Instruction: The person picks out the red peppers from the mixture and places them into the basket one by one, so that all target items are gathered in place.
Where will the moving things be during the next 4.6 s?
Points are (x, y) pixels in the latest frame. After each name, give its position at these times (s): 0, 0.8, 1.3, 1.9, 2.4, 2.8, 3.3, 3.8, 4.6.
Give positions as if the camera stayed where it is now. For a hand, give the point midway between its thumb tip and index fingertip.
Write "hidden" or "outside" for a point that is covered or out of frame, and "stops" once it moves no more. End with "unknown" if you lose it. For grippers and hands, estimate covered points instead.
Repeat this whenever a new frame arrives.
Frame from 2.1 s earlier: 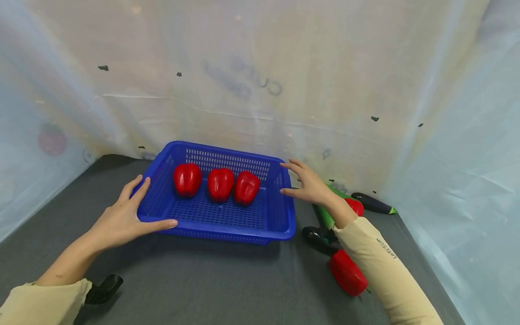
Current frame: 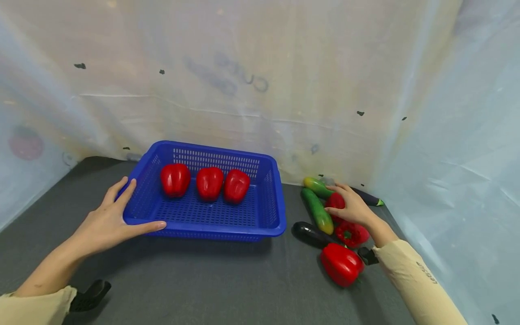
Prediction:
red bell pepper: (336, 205) (338, 205) (339, 206) (338, 207) (337, 206) (337, 202) (336, 196) (335, 187) (328, 173)
right hand: (323, 199) (332, 204) (335, 206) (334, 206) (334, 207) (335, 204) (334, 199) (332, 189) (328, 174)

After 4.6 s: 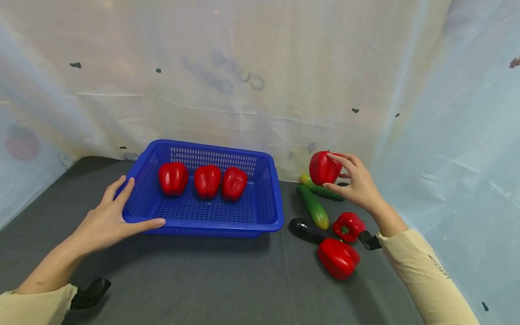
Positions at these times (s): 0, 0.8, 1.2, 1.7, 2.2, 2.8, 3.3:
red bell pepper: (325, 169) (313, 165) (303, 164) (287, 162) (274, 164) (255, 167) (236, 175)
right hand: (324, 171) (313, 169) (302, 168) (286, 166) (271, 167) (253, 169) (233, 177)

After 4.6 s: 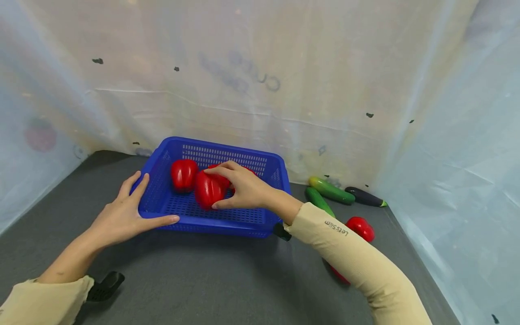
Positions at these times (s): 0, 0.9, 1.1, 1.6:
red bell pepper: (210, 190) (188, 198) (186, 199) (177, 199)
right hand: (205, 190) (182, 195) (179, 197) (170, 199)

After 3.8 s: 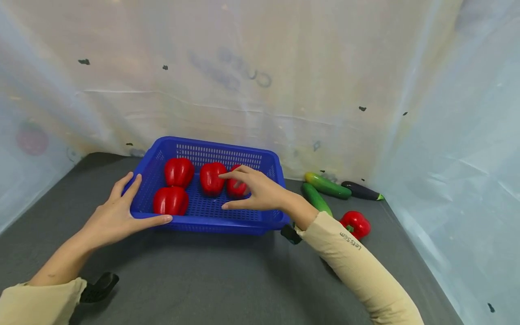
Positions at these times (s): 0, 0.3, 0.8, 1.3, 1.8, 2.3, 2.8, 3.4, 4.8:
right hand: (218, 193) (227, 195) (243, 195) (263, 191) (283, 194) (297, 197) (309, 207) (321, 219) (334, 242)

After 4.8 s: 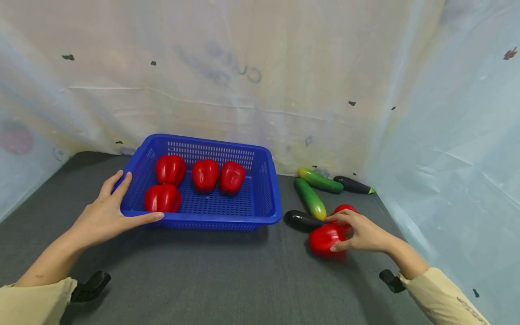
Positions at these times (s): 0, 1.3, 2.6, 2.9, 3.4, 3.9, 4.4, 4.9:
large red bell pepper: (328, 242) (310, 226) (312, 215) (312, 209) (307, 195) (293, 185) (274, 177) (252, 175)
right hand: (326, 235) (304, 232) (306, 221) (306, 216) (302, 201) (288, 191) (270, 182) (246, 178)

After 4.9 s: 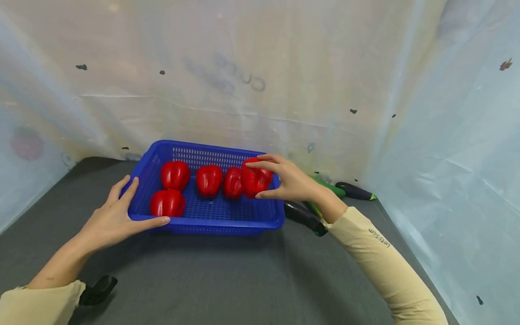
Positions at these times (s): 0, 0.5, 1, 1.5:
large red bell pepper: (257, 178) (238, 182) (223, 192) (214, 198)
right hand: (250, 182) (230, 185) (213, 192) (205, 200)

